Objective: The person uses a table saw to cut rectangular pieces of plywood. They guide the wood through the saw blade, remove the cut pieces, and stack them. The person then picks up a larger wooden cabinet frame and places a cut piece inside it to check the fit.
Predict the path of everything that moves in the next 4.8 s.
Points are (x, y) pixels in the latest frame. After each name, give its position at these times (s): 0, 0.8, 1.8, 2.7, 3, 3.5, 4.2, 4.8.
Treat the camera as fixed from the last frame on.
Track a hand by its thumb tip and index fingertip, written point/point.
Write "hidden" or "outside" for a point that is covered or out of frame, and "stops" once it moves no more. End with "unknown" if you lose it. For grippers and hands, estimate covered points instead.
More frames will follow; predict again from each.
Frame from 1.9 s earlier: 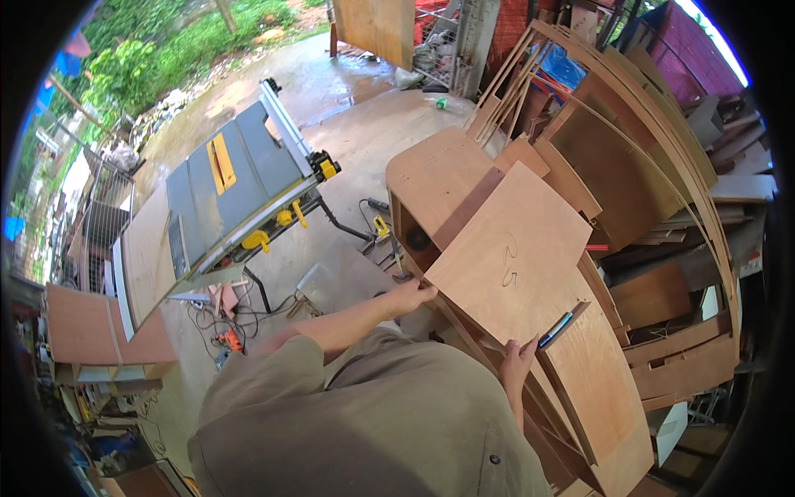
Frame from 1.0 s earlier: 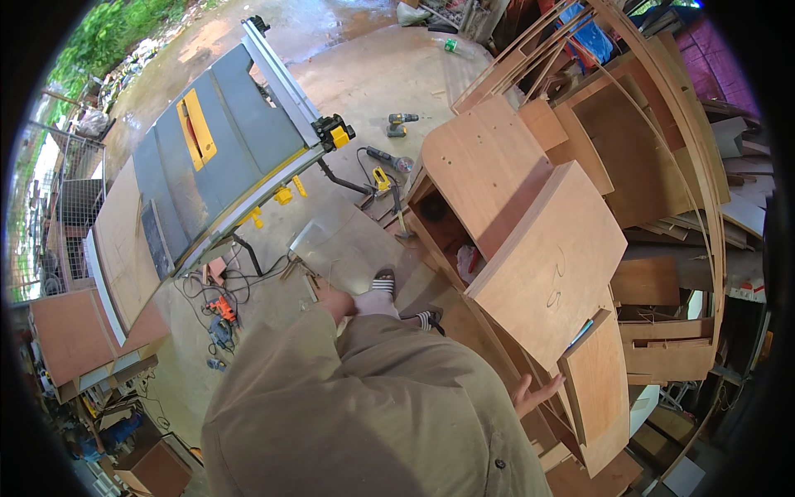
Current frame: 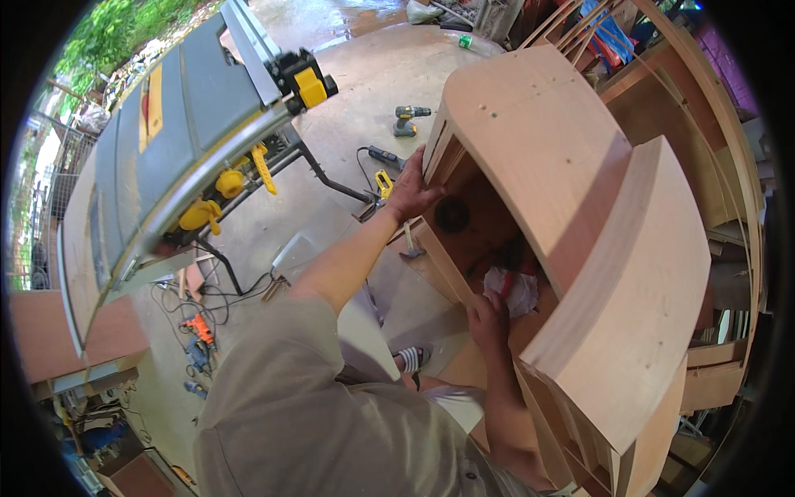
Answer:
plywood panel marked 25: (636, 292) (636, 292) (636, 292) (648, 315) (631, 350) (600, 355) (609, 292) (500, 231)
black round disc: (452, 214) (451, 212) (480, 194) hidden hidden hidden hidden hidden
left hand: (446, 190)/(419, 146) (456, 245)/(458, 218) (475, 254)/(492, 229) (518, 379)/(584, 277) (502, 401)/(579, 316) (423, 347)/(495, 310) (428, 308)/(467, 256) (396, 248)/(407, 226)
right hand: (473, 308)/(478, 294) (492, 283)/(493, 267) (501, 256)/(517, 246) (616, 434)/(633, 431) (586, 470)/(610, 468) outside/(568, 480) (486, 429)/(502, 461) (475, 334)/(497, 314)

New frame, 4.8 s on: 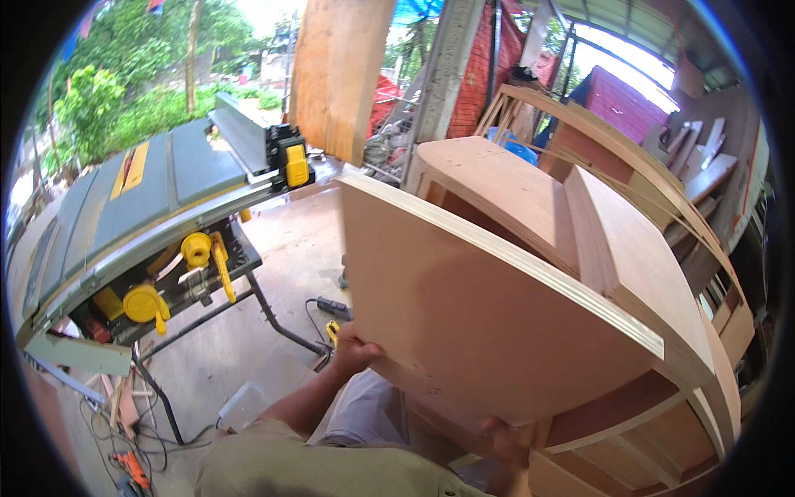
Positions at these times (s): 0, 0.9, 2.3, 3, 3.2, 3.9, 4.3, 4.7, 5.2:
plywood panel marked 25: (478, 317) (503, 300) (493, 293) (479, 294) (476, 294) (476, 296) (460, 292) (439, 292) (431, 289)
left hand: (376, 353)/(382, 335) (397, 332)/(383, 338) (387, 324)/(390, 330) (384, 315)/(377, 308) (383, 314)/(376, 309) (386, 306)/(381, 308) (387, 283)/(380, 286) (385, 280)/(380, 281) (382, 277)/(377, 278)
right hand: (495, 419)/(508, 391) (502, 377)/(513, 353) (497, 369)/(513, 352) (459, 399)/(473, 391) (459, 401)/(475, 390) (463, 399)/(479, 388) (461, 398)/(477, 388) (460, 398)/(474, 393) (458, 401)/(472, 398)

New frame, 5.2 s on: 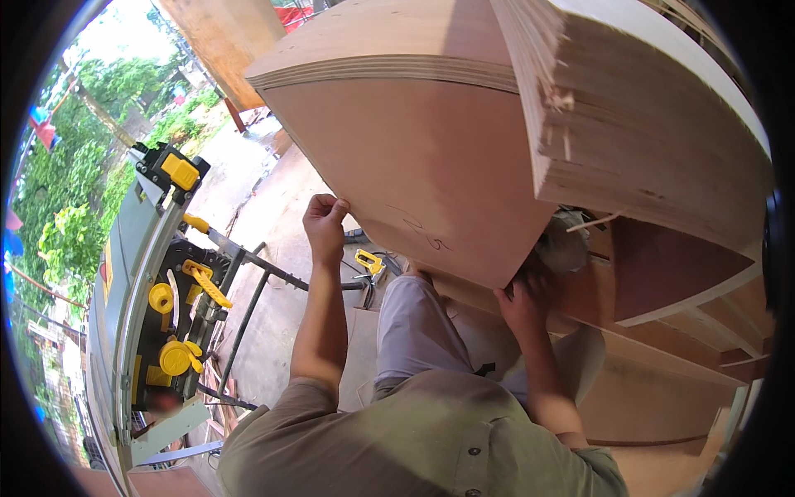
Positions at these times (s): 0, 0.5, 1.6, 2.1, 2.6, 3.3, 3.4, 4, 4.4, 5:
plywood panel marked 25: (422, 174) (427, 174) (443, 156) (440, 166) (427, 167) (428, 220) (431, 217) (426, 223) (420, 220) (433, 166)
left hand: (343, 199)/(338, 203) (348, 197)/(342, 202) (342, 178)/(324, 164) (335, 180)/(322, 164) (331, 179)/(319, 165) (314, 181)/(309, 167) (311, 182)/(305, 167) (312, 179)/(306, 165) (306, 182)/(303, 168) (339, 177)/(326, 160)
right hand: (498, 290)/(512, 282) (498, 289)/(509, 275) (501, 287)/(512, 271) (503, 290)/(513, 281) (528, 308)/(534, 294) (514, 304)/(526, 296) (499, 296)/(514, 284) (492, 290)/(504, 277) (489, 287)/(501, 275) (521, 237)/(528, 187)

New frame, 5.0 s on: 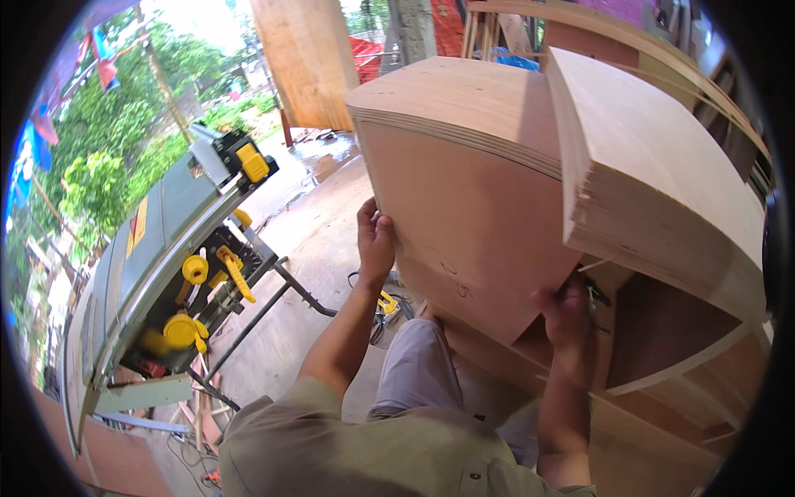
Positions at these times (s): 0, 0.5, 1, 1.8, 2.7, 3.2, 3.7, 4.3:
plywood panel marked 25: (472, 224) (478, 220) (458, 263) (325, 375) (313, 358) (329, 343) (337, 348) (272, 338)
left hand: (387, 215)/(378, 197) (391, 216)/(378, 198) (370, 273)/(380, 260) (320, 288)/(349, 277) (323, 273)/(351, 265) (326, 265)/(352, 256) (315, 290)/(343, 282) (240, 281)/(276, 280)
right hand: (535, 295)/(547, 256) (531, 282)/(541, 240) (509, 334)/(521, 307) (504, 373)/(493, 335) (570, 371)/(568, 343) (642, 427)/(668, 391) (700, 341)/(752, 270) (698, 402)/(722, 329)

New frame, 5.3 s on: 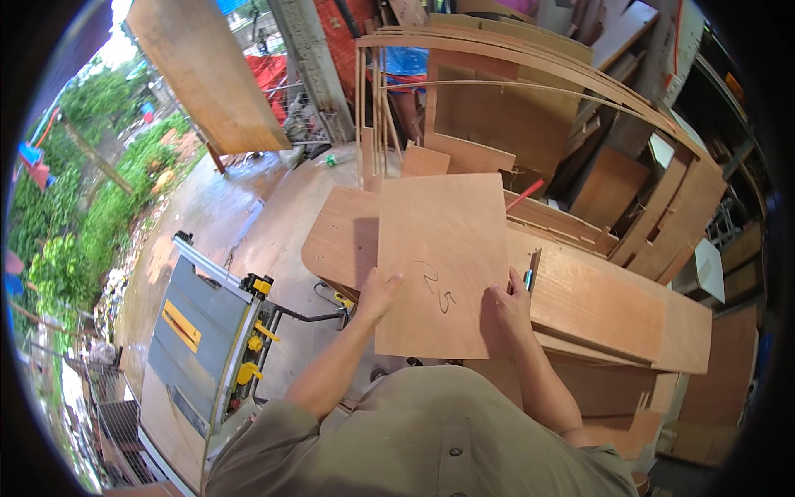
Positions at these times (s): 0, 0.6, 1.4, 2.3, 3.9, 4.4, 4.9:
plywood panel marked 25: (441, 265) (448, 268) (447, 259) (456, 269) (444, 266) (454, 260) (483, 269)
left hand: (398, 276)/(386, 270) (411, 354)/(378, 307) (403, 344)/(399, 326) (392, 353)/(382, 343) (365, 300)/(355, 286) (425, 305)/(406, 268) (451, 327)/(446, 280)
right hand: (493, 286)/(505, 265) (502, 332)/(513, 307) (507, 351)/(522, 323) (501, 349)/(517, 334) (506, 389)/(512, 384) (496, 330)/(500, 321) (535, 343)/(536, 339)

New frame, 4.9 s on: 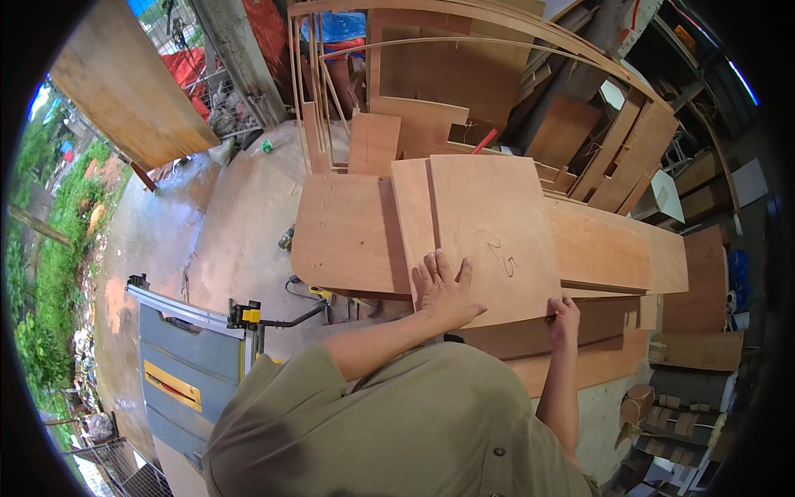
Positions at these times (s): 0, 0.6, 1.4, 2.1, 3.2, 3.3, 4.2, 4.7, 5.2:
plywood panel marked 25: (494, 239) (518, 215) (518, 216) (485, 238) hidden hidden hidden hidden hidden
left hand: (484, 305)/(464, 258) (440, 220)/(427, 204) (402, 194)/(400, 178) (451, 257)/(457, 223) (639, 388)/(635, 378) (644, 425)/(639, 421) outside outside outside
right hand: (554, 298)/(553, 294) (595, 270)/(613, 218) (564, 239)/(573, 190) (549, 298)/(549, 290) (457, 447)/(451, 448) (436, 434)/(427, 433) outside outside/(423, 495) outside

